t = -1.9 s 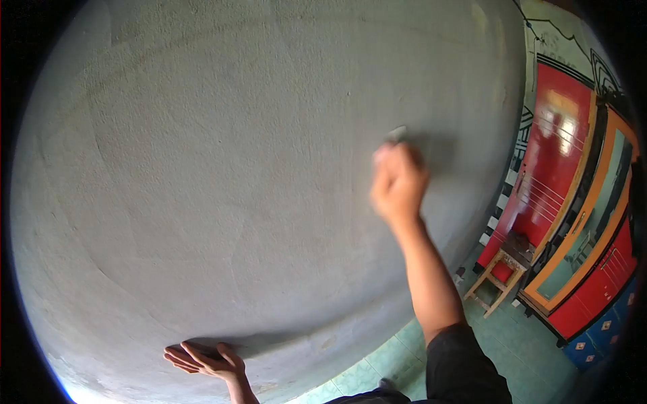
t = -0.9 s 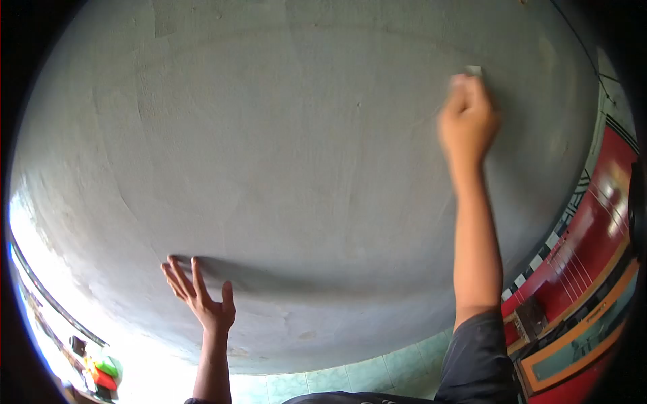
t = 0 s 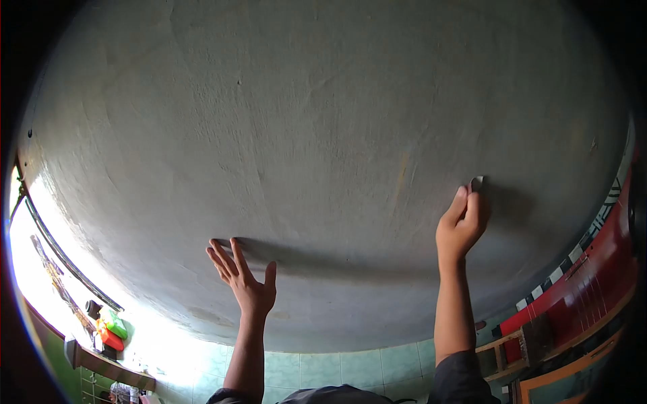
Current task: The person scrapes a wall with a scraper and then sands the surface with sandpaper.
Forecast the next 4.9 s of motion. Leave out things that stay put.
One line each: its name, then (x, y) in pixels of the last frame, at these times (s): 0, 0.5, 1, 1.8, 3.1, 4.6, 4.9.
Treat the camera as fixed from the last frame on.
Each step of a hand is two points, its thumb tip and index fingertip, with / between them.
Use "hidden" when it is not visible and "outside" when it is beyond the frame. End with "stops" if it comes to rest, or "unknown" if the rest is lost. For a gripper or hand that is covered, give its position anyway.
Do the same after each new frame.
folded piece of gray sandpaper: (476, 185) (340, 110) (247, 50) (257, 121) (172, 59) (505, 37) (432, 138)
left hand: (270, 261)/(233, 238) (231, 241)/(198, 216) (177, 235)/(147, 213) unknown
right hand: (458, 187)/(457, 201) (328, 136)/(346, 147) (244, 76)/(255, 83) (251, 144)/(255, 151) (179, 71)/(180, 68) (484, 47)/(480, 49) (415, 153)/(421, 155)

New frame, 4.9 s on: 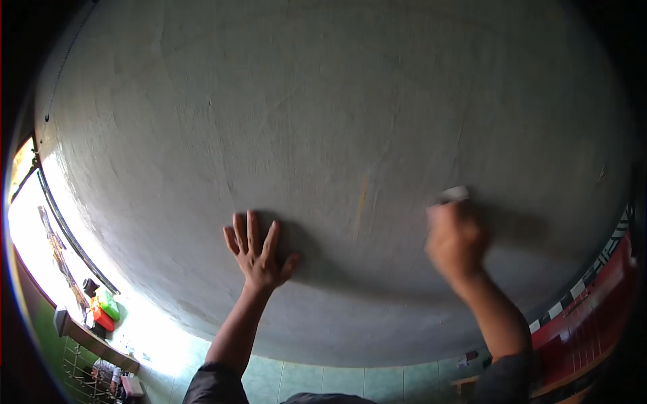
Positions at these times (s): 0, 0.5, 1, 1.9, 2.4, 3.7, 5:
folded piece of gray sandpaper: (453, 196) outside (470, 106) (504, 176) (512, 201) (528, 113) (543, 193)
left hand: (298, 250)/(276, 219) (285, 261)/(259, 231) (258, 256)/(226, 230) (282, 282)/(262, 258) (343, 283)/(322, 257) (367, 272)/(363, 239) (377, 262)/(357, 236)
right hand: (435, 208)/(440, 211) (446, 12)/(449, 22) (444, 127)/(450, 143) (505, 33)/(513, 58) (493, 209)/(498, 221) (516, 138)/(521, 142) (528, 204)/(532, 210)

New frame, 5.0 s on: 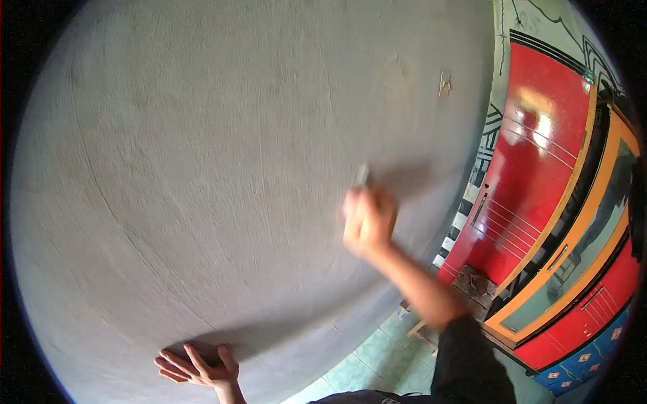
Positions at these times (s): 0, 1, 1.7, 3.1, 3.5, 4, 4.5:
folded piece of gray sandpaper: (362, 177) hidden (416, 83) (431, 183) (453, 108) (408, 203) (432, 204)
left hand: (219, 346)/(181, 342) (217, 347)/(182, 342) (217, 348)/(182, 341) (366, 265)/(350, 248) (368, 260)/(362, 238) (385, 251)/(373, 237) (370, 267)/(359, 260)
right hand: (345, 200)/(354, 204) outside/(401, 11) (414, 79)/(410, 98) (429, 185)/(427, 192) (434, 115)/(436, 116) (414, 204)/(415, 203) (424, 211)/(426, 209)

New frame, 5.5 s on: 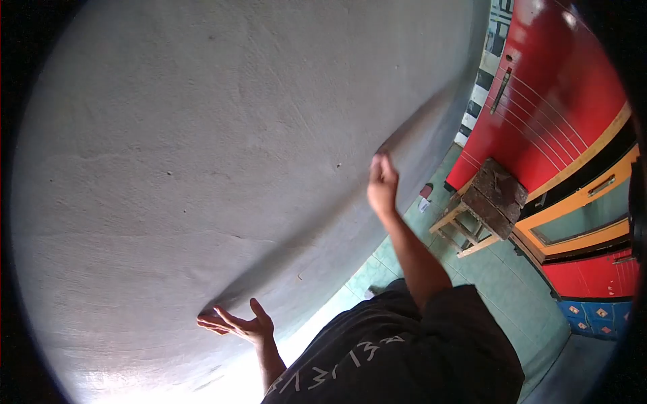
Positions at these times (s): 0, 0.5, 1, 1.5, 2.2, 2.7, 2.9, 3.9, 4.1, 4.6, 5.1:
folded piece of gray sandpaper: (381, 154) (393, 142) (428, 97) (434, 70) (454, 68) (452, 77) (439, 91) (445, 88) (462, 67) stops
left hand: (252, 298)/(212, 305) (250, 293)/(214, 299) (253, 282)/(214, 296) (341, 188)/(289, 198) (359, 160)/(322, 158) (353, 157)/(309, 162) (353, 151)/(315, 157) (350, 158)/(324, 158) unknown
right hand: (374, 158)/(373, 168) (391, 142)/(385, 153) (426, 99)/(419, 108) (429, 75)/(427, 76) (451, 69)/(446, 74) (452, 73)/(446, 78) (441, 85)/(432, 90) (446, 83)/(441, 88) (464, 64)/(457, 66) stops

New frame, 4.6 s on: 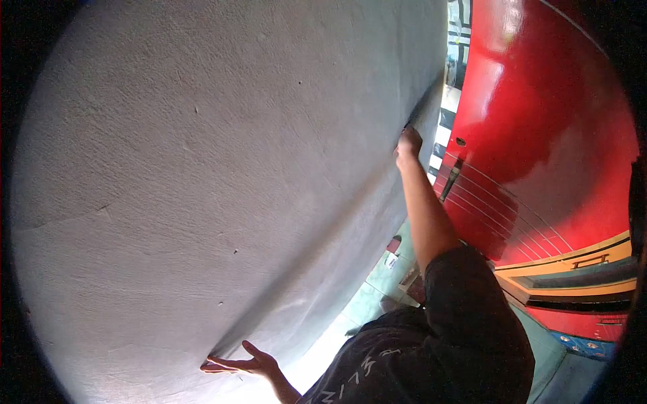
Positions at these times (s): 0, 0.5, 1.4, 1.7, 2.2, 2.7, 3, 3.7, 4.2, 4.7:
folded piece of gray sandpaper: (405, 132) (407, 130) (301, 260) (227, 340) (243, 315) (208, 340) (238, 297) (381, 131) (352, 145) (352, 132)
right hand: (407, 128)/(398, 134) (408, 122)/(400, 132) (294, 266)/(291, 269) (225, 346)/(228, 347) (235, 319)/(236, 318) (208, 350)/(207, 350) (241, 306)/(242, 308) (379, 132)/(373, 137) (341, 170)/(345, 167) (343, 158)/(343, 156)

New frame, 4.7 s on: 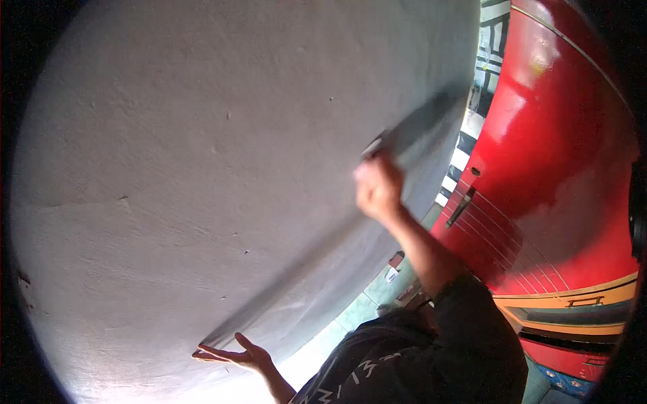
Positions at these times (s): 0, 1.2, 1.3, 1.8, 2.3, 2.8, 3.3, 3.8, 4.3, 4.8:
folded piece of gray sandpaper: (373, 148) (211, 311) (220, 308) (175, 354) (182, 346) (188, 343) (203, 332) (184, 343) (183, 322) (174, 340)
left hand: (232, 333)/(198, 344) (180, 382)/(161, 387) (179, 384)/(160, 389) (187, 385)/(166, 388) (188, 385)/(167, 388) (188, 384)/(166, 386) (190, 383)/(167, 384) (195, 383)/(170, 382) (203, 385)/(182, 383) (191, 386)/(171, 385)
right hand: (361, 173)/(360, 171) (209, 323)/(209, 322) (215, 314)/(215, 316) (181, 364)/(179, 364) (188, 357)/(185, 357) (188, 350)/(188, 351) (202, 337)/(203, 337) (181, 344)/(185, 345) (179, 316)/(182, 321) (171, 339)/(174, 341)

